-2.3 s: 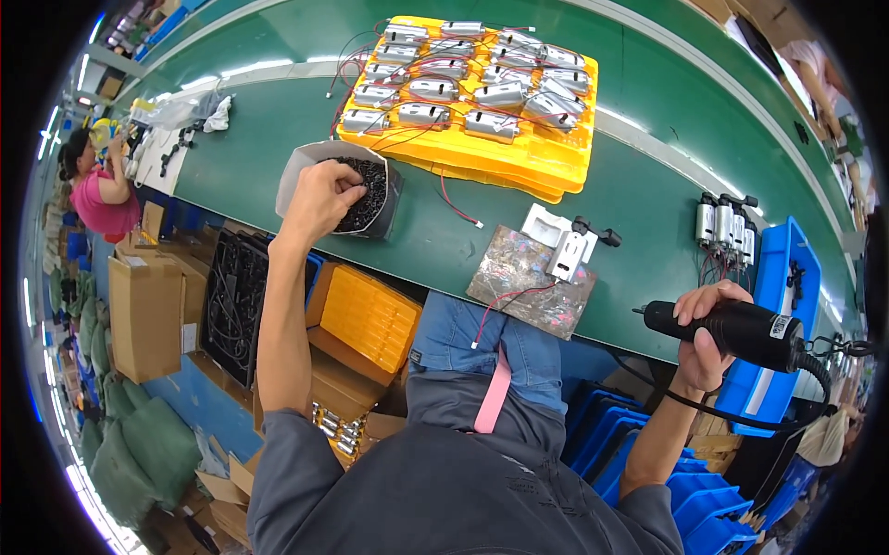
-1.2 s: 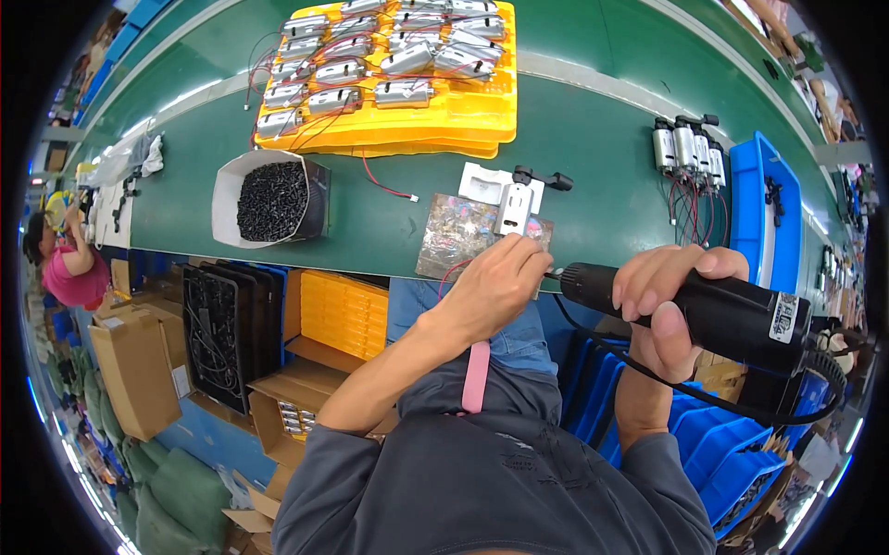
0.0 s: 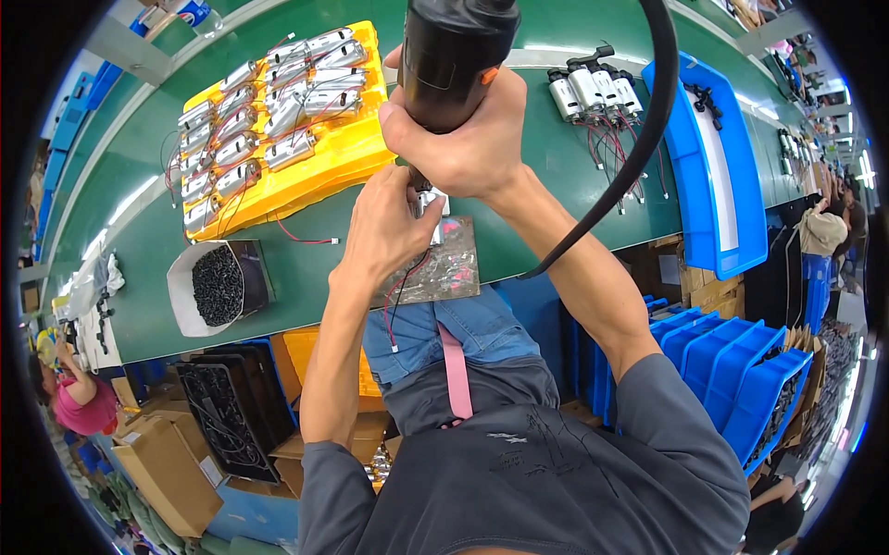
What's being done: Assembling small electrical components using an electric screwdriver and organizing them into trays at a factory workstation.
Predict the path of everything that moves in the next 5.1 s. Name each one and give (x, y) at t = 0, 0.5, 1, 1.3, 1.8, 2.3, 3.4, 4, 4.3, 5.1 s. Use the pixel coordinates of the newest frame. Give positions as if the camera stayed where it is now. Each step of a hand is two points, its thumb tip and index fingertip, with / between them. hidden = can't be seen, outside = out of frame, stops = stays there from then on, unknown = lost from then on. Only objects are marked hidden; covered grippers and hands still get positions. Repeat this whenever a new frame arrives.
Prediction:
black electric screwdriver: (447, 69) (414, 87) (385, 93) (384, 97) (397, 98) (666, 239) (702, 267) (603, 144) (585, 124) (595, 91)
silver motor with black crank arm: (432, 210) (432, 210) (432, 210) (432, 210) (432, 210) (432, 198) (574, 69) hidden hidden (573, 80)
silver motor with wires: (332, 101) (332, 101) (332, 101) (332, 101) (332, 101) (332, 101) (332, 101) (332, 101) (332, 101) (253, 96)
left hand: (438, 204)/(415, 194) (440, 256)/(416, 178) (440, 244)/(413, 169) (439, 245)/(412, 169) (438, 246)/(408, 182) (445, 222)/(412, 185) (596, 67)/(562, 48) (243, 187)/(221, 179) (356, 96)/(315, 82) (242, 99)/(250, 78)
right hand: (386, 111)/(392, 72) (363, 132)/(362, 96) (350, 139)/(362, 121) (349, 144)/(356, 117) (360, 143)/(355, 102) (608, 238)/(639, 187) (650, 270)/(682, 220) (566, 170)/(571, 88) (586, 174)/(604, 75) (693, 125)/(693, 107)

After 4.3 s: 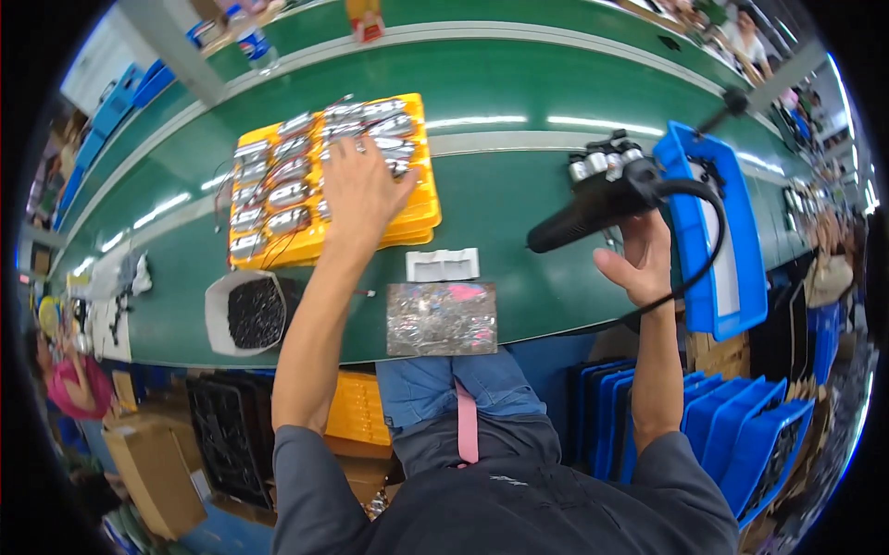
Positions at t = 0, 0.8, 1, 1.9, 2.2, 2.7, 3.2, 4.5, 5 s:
black electric screwdriver: (597, 208) (607, 179) stops
silver motor with wires: (388, 165) (321, 148) (249, 159) (448, 360) (376, 354) (454, 366) (460, 360) (460, 273) (460, 273)
black plastic crank arm: hidden (679, 173) (683, 161) (482, 322) (450, 381) (492, 327) (485, 326) (468, 247) (478, 245)
left hand: (407, 164)/(373, 146) (309, 148)/(314, 129) (225, 173)/(239, 148) (448, 369)/(430, 317) (364, 364)/(337, 317) (470, 372)/(444, 333) (482, 364)/(456, 331) (250, 303)/(239, 295) (273, 297)/(267, 293)
right hand: (595, 252)/(615, 166) (699, 197)/(700, 180) (675, 163)/(681, 160) (488, 337)/(484, 299) (446, 391)/(433, 389) (485, 329)/(469, 304) (479, 336)/(470, 315) (471, 238)/(463, 222) (762, 280)/(767, 251)

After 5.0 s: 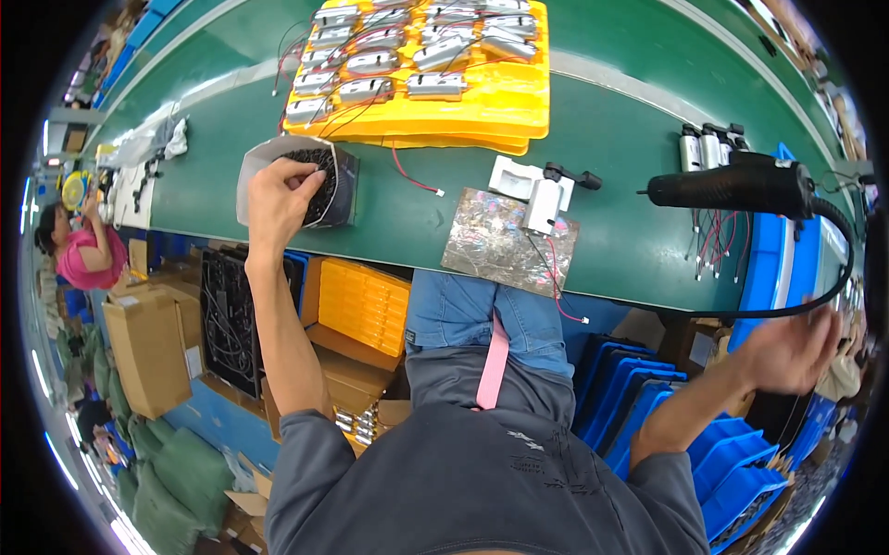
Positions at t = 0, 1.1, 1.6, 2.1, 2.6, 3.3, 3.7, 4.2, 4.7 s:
black electric screwdriver: (729, 190) (722, 276) (718, 266) (718, 202) (641, 97) (614, 93) (589, 84) (745, 208) (741, 319)
silver motor with wires: (543, 204) (543, 204) (543, 204) (543, 204) (543, 204) (543, 204) (543, 204) (549, 198) (529, 190)
black plastic crank arm: (574, 176) (574, 176) (574, 176) (574, 176) hidden hidden hidden (572, 177) (551, 162)
left hand: (319, 176)/(313, 171) (556, 234)/(564, 221) (561, 242)/(563, 229) (564, 220)/(564, 207) (559, 187)/(542, 177) (557, 203)/(542, 166) (550, 207)/(529, 154) (557, 202)/(540, 141) (545, 202)/(538, 155)
right hand: (821, 336)/(833, 311) (697, 267)/(737, 210) (713, 272)/(727, 195) (668, 183)/(690, 130) (578, 95)/(602, 87) (556, 98)/(578, 72) (522, 110)/(535, 79) (732, 193)/(750, 141) (724, 305)/(750, 275)

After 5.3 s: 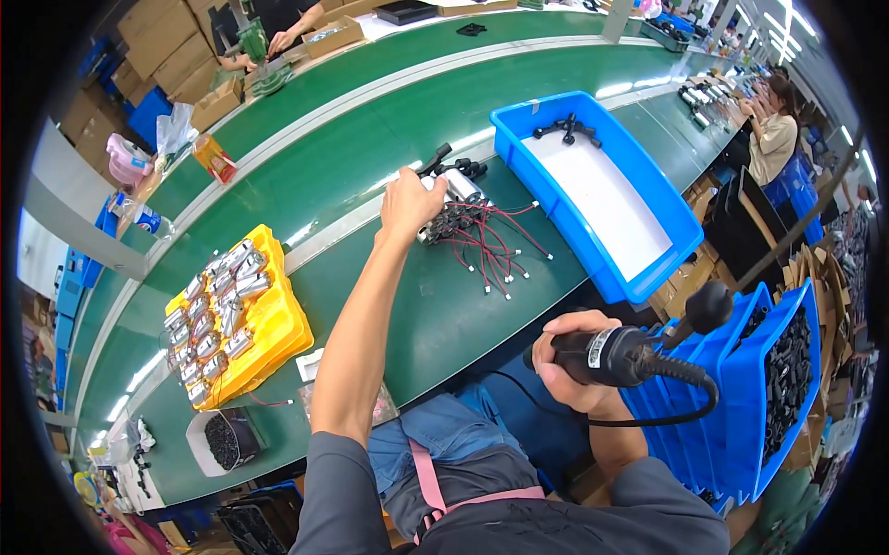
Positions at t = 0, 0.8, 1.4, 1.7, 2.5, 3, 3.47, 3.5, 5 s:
black electric screwdriver: (597, 355) (406, 267) (390, 245) stops
silver motor with wires: (431, 187) hidden hidden (457, 185) hidden hidden hidden hidden hidden
silver motor with wires: (253, 284) (253, 284) (241, 260) (216, 271) (146, 296) (313, 411) (295, 421) (296, 424) (347, 430)
black plastic crank arm: hidden hidden hidden (579, 129) (596, 109) (380, 423) (412, 390) (413, 381) (385, 383)
left hand: (441, 180)/(407, 174) (243, 273)/(220, 270) (254, 271)/(233, 253) (199, 264)/(205, 259) (132, 305)/(150, 276) (291, 429)/(302, 388) (298, 428)/(300, 402) (301, 431)/(301, 404) (349, 440)/(369, 415)
right hand: (538, 371)/(550, 327) (362, 305)/(356, 260) (441, 275)/(426, 214) (591, 129)/(589, 117) (594, 108)/(596, 97) (359, 432)/(360, 414) (375, 409)/(373, 374) (378, 398)/(375, 358) (352, 397)/(339, 377)

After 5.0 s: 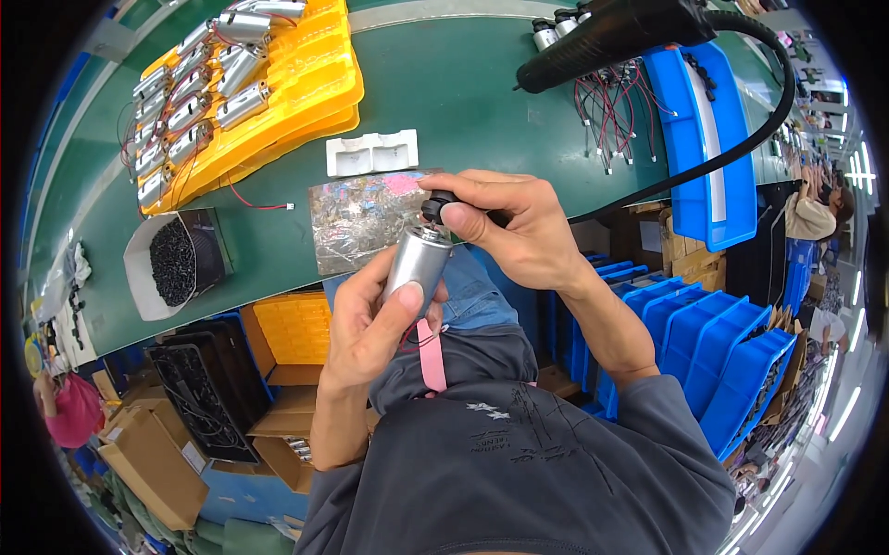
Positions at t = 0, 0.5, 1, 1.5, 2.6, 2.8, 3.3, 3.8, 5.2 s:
black electric screwdriver: (611, 42) (611, 42) (611, 42) (611, 42) (596, 78) (576, 55) (527, 48) (421, 6) (627, 187)
silver motor with wires: (415, 271) (400, 217) (380, 159) (389, 171) (389, 171) (389, 171) (389, 171) (389, 171) (386, 159)
black plastic crank arm: (458, 211) (420, 161) (406, 120) (408, 125) (404, 129) (404, 129) (404, 129) hidden (410, 130)
left hand: (414, 289)/(435, 253) (426, 229)/(388, 195) (408, 184)/(366, 163) (167, 258)/(152, 253) (186, 219)/(179, 208) (366, 167)/(361, 155) (398, 162)/(389, 156) (405, 159)/(381, 154) (398, 172)/(373, 127)
right hand: (443, 220)/(421, 182) (409, 171)/(396, 151) (397, 127)/(391, 116) (402, 128)/(387, 98) (537, 88)/(517, 19) (538, 58)/outside (462, 52)/outside (328, 49)/(345, 8) (557, 199)/(573, 130)

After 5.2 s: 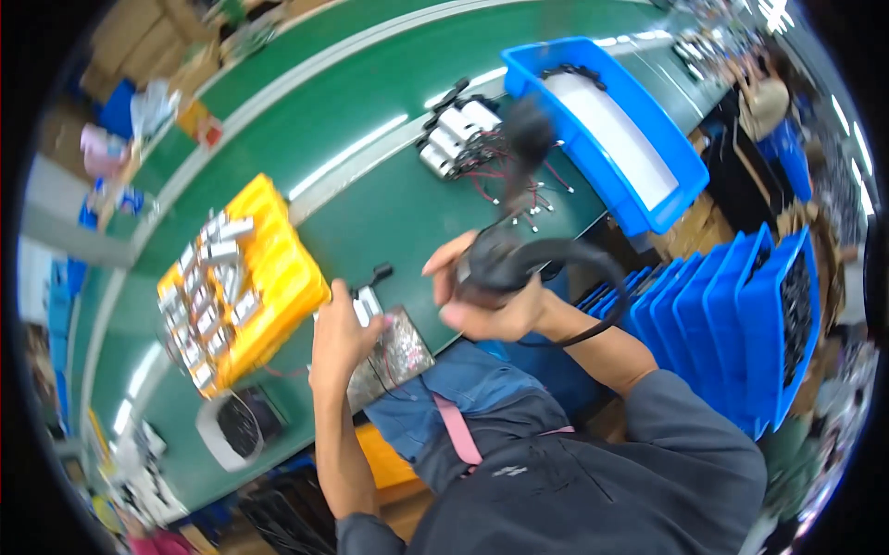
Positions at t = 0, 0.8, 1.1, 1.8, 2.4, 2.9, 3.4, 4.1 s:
black electric screwdriver: (489, 271) (483, 374) (465, 348) (410, 238) (433, 176) stops
silver motor with wires: (363, 311) (458, 107) (458, 119) hidden hidden hidden hidden hidden
black plastic crank arm: (372, 280) (462, 83) (456, 86) hidden hidden hidden hidden hidden
bunch of assembled motors: (461, 137) (461, 137) (461, 137) (457, 128) (498, 118) (418, 88) (365, 63) outside
left hand: (377, 315)/(345, 291) (475, 103)/(453, 117) (463, 110)/(407, 94) (459, 172)/(416, 132) (491, 163)/(451, 107) (418, 128)/(383, 90) (371, 96)/(336, 69) (140, 104)/(133, 117)
right hand: (450, 304)/(437, 253) (480, 418)/(452, 377) (471, 389)/(429, 340) (455, 234)/(380, 216) (519, 132)/(511, 135) (429, 108)/(433, 94) (384, 78)/(380, 58) (699, 169)/(715, 151)

